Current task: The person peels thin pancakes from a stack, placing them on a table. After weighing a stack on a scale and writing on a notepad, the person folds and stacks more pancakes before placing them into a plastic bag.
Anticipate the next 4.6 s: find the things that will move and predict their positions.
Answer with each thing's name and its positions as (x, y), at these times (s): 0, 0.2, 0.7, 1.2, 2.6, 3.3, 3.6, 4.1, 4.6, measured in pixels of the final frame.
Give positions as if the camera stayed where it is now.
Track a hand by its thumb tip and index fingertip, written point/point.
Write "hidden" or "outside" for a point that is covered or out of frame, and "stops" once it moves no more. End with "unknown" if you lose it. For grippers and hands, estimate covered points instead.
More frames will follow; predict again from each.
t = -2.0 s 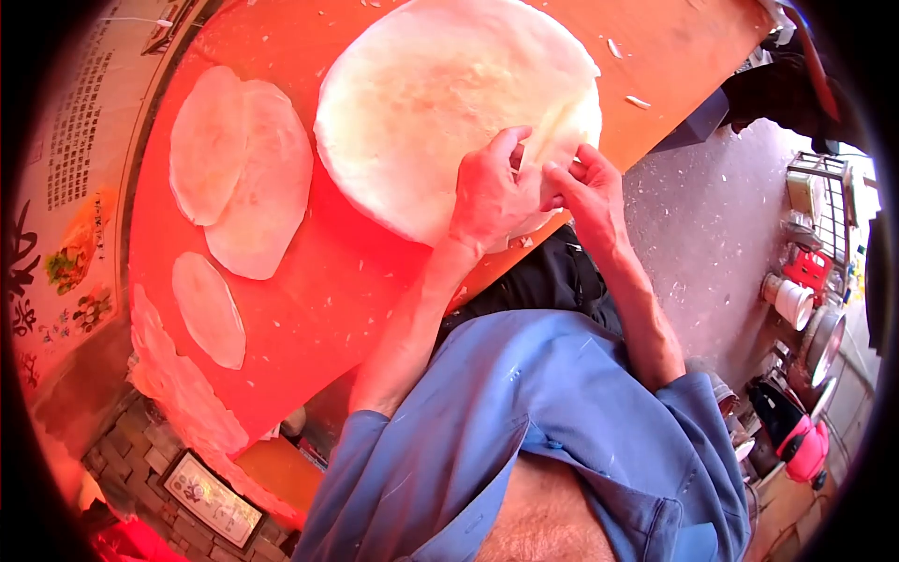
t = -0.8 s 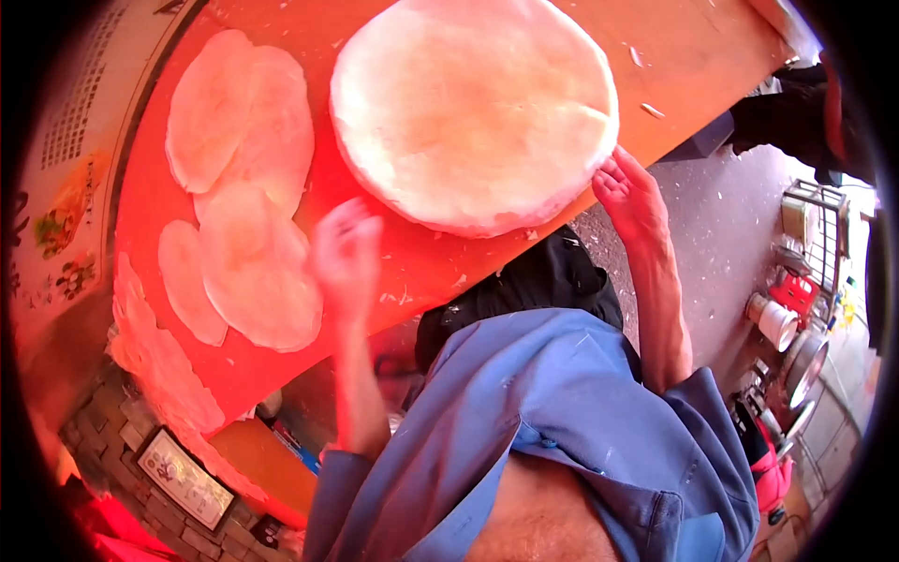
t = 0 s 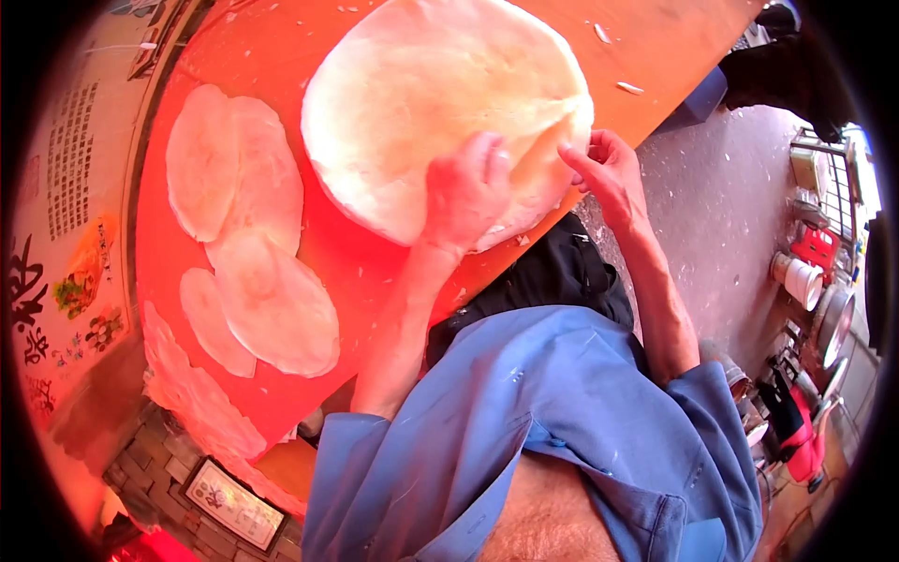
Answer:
thin round pancake: (457, 115) (446, 111) (165, 220) (188, 254) stops
thin round pancake: hidden hidden hidden (454, 108) (183, 136) stops
thin round pancake: hidden hidden hidden hidden hidden (476, 106) (445, 109) (175, 119) (148, 81)
left hand: (497, 151)/(498, 145) (475, 146)/(464, 149) (169, 302)/(172, 293) (543, 169)/(524, 132) (303, 142)/(301, 126) (510, 142)/(519, 127) (477, 129)/(483, 109) unknown
right hand: (565, 148)/(572, 146) (563, 149)/(570, 149) (568, 152)/(572, 150) (560, 124)/(553, 123) (568, 127)/(561, 126) (554, 144)/(555, 137) (549, 152)/(552, 134) stops

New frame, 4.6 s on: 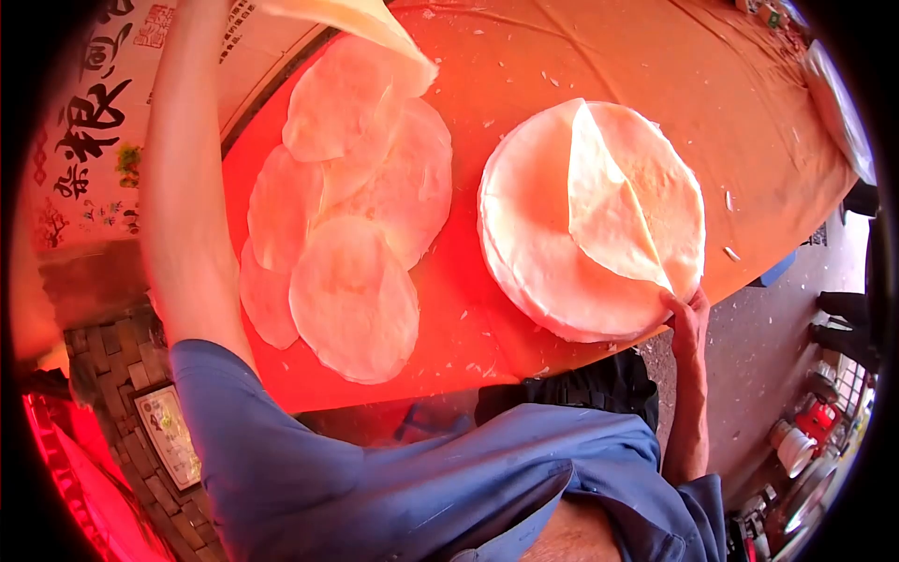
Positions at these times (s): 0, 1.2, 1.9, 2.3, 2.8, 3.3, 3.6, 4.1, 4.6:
thin round pancake: (358, 25) (484, 103) (484, 103) (484, 103) (431, 86) (442, 83) (443, 84) (437, 93) (428, 121)
thin round pancake: (627, 200) (628, 226) (400, 224) (413, 278) stops
thin round pancake: hidden hidden hidden hidden hidden hidden hidden (607, 201) (590, 181)
left hand: outside (645, 188)/(639, 191) (332, 288)/(325, 257) (345, 308)/(335, 296) (458, 142)/(446, 124) (410, 64)/(396, 45) (418, 69)/(408, 43) (429, 58)/(416, 45) (545, 93)/(555, 96)
right hand: (669, 293)/(672, 273) (681, 278)/(680, 284) (618, 317)/(630, 294) (679, 289)/(693, 270) (677, 298)/(694, 274) (689, 297)/(708, 275) (686, 292)/(692, 284) (677, 290)/(682, 290) (588, 223)/(595, 216)

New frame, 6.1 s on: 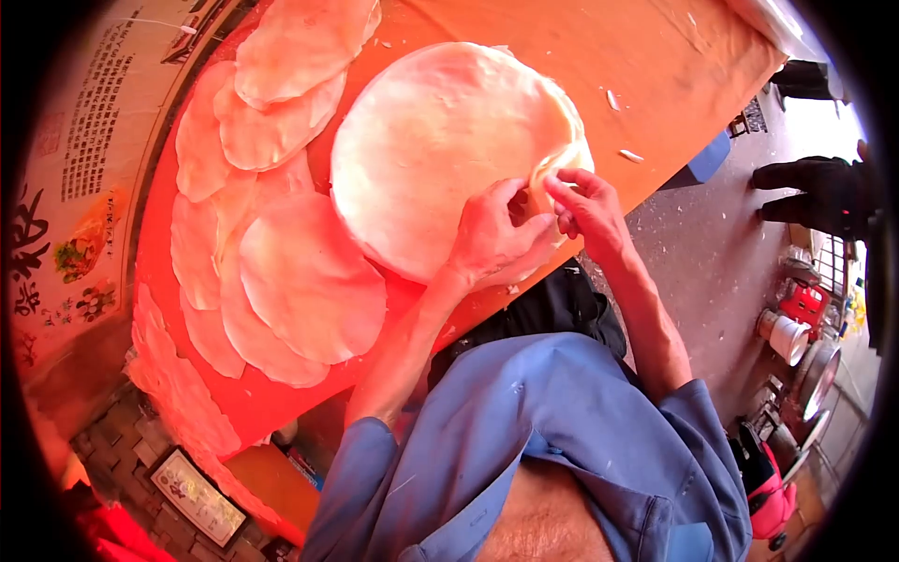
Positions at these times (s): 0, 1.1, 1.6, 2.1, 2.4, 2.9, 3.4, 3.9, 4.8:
thin round pancake: (471, 157) (440, 172) (250, 353) (260, 357) stops
thin round pancake: hidden hidden hidden (462, 164) (483, 161) (429, 165) (137, 205) (187, 251) (187, 251)
left hand: (541, 217)/(531, 189) (436, 186)/(433, 169) (264, 419)/(260, 415) (528, 211)/(512, 195) (523, 202)/(523, 187) (405, 164)/(396, 140) (143, 291)/(142, 287) (454, 293)/(451, 288) (501, 310)/(516, 296)
right hand: (554, 179)/(551, 182) (560, 191)/(555, 177) (565, 182)/(561, 178) (535, 167)/(536, 169) (549, 173)/(551, 174) (556, 189)/(551, 169) (558, 185)/(554, 174) (572, 170)/(589, 145) (566, 153)/(568, 153)

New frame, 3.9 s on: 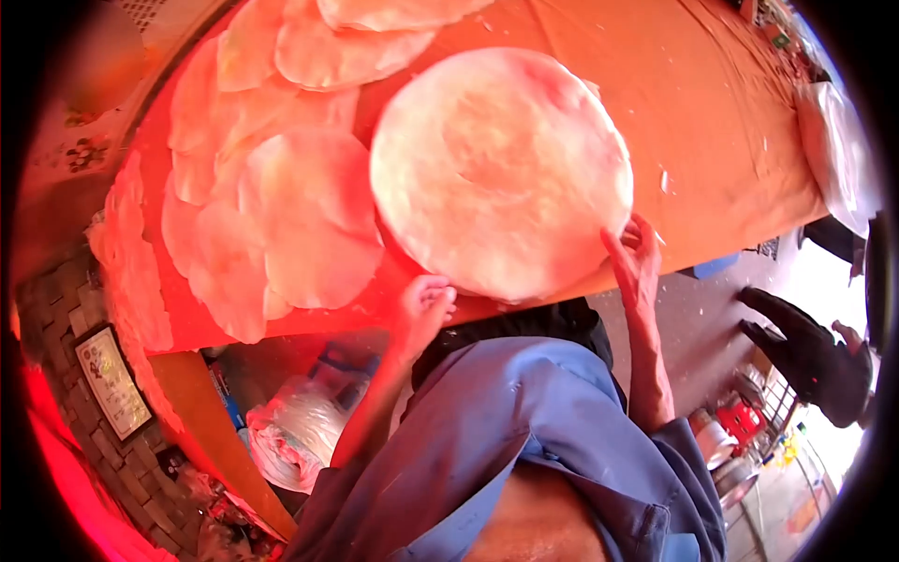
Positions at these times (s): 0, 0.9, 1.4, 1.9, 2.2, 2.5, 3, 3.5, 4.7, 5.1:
stack of thin pancakes: (501, 174) (502, 178) (501, 181) (549, 192) (552, 192) (554, 193) (524, 212) (506, 208) stops
thin round pancake: hidden hidden hidden hidden hidden (565, 194) (580, 157) (717, 137) stops
thin round pancake: hidden hidden hidden hidden hidden hidden hidden hidden (696, 46) (717, 48)
left hand: (450, 291)/(447, 284) (486, 324)/(503, 316) (484, 318)/(514, 315) (434, 299)/(469, 250) (529, 281)/(522, 242) (543, 275)/(533, 250) (478, 277)/(472, 257) (460, 312)/(443, 275) (464, 302)/(461, 281) (467, 319)/(459, 284)
right hand: (606, 230)/(629, 214) (610, 214)/(610, 213) (595, 213)/(592, 214) (657, 223)/(651, 208) (634, 252)/(650, 202) (590, 279)/(580, 246) (670, 143)/(659, 139) (730, 153)/(738, 131) unknown

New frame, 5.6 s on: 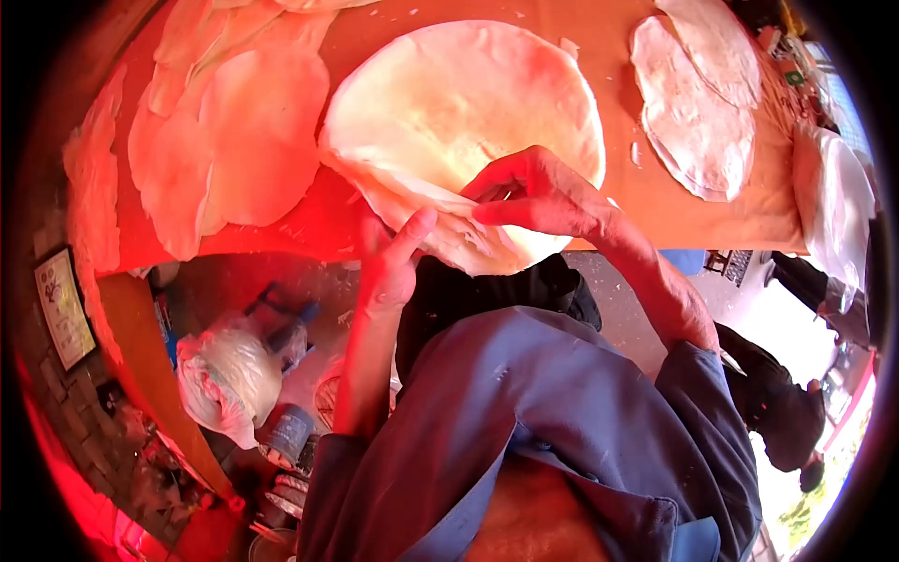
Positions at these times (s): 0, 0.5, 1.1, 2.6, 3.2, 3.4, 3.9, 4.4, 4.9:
stack of thin pancakes: (466, 138) (454, 140) (466, 148) (472, 151) (441, 150) (434, 149) (449, 152) (410, 168) (423, 166)
thin round pancake: (471, 126) (458, 132) (459, 149) (726, 165) stops
thin round pancake: hidden hidden hidden (455, 146) (444, 137) (441, 137) (445, 146) (565, 46) (676, 50)
left hand: (428, 213)/(414, 177) (420, 214)/(402, 180) (377, 229)/(379, 207) (357, 203)/(350, 174) (361, 221)/(348, 185) (368, 217)/(355, 186) (347, 232)/(344, 208) (316, 230)/(333, 211) (317, 234)/(333, 215)
right hand: (485, 212)/(473, 196) (452, 218)/(454, 194) (521, 129)/(514, 122) (411, 224)/(406, 210) (404, 213)/(414, 219) (412, 204)/(425, 211) (400, 239)/(411, 226) (718, 115)/(699, 117) unknown

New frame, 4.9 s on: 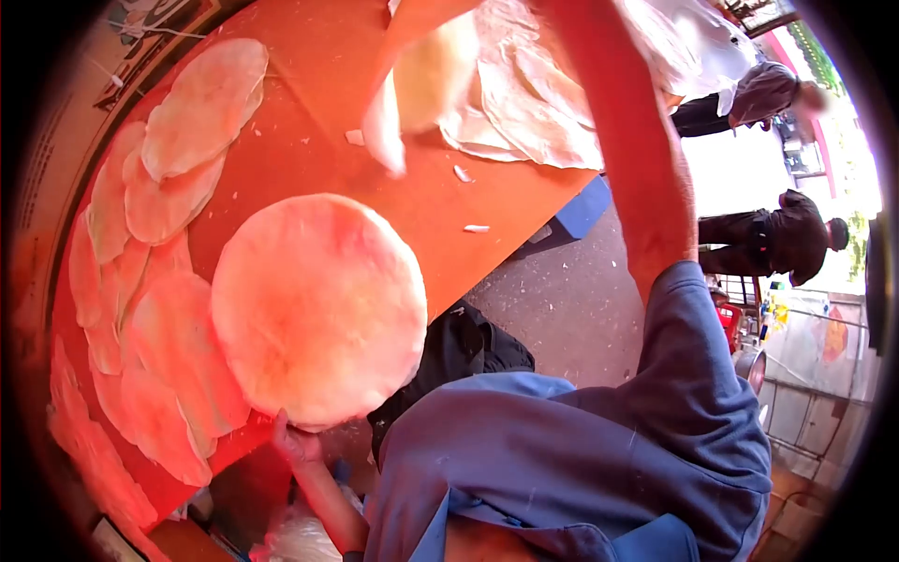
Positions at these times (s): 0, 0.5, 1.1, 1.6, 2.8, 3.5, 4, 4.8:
stack of thin pancakes: (319, 311) (318, 310) (317, 312) (313, 322) (316, 311) (272, 348) (273, 340) (321, 301)
thin round pancake: (541, 101) (556, 109) (550, 112) (558, 114) (540, 114) stops
thin round pancake: (421, 67) (461, 135) stops
thin round pancake: hidden hidden hidden hidden hidden (270, 340) (274, 330) (287, 330)
left hand: (279, 410)/(283, 389) (276, 416)/(274, 388) (281, 412)/(281, 386) (279, 416)/(282, 392) (282, 415)/(271, 388) (269, 403)/(257, 373) (279, 389)/(267, 366) (294, 405)/(291, 385)
right hand: outside (562, 141)/(571, 132) (571, 100)/(575, 100) (569, 84)/(580, 74) (498, 180)/(509, 150) (298, 402)/(290, 377) (303, 391)/(302, 377) (308, 307)/(311, 306)

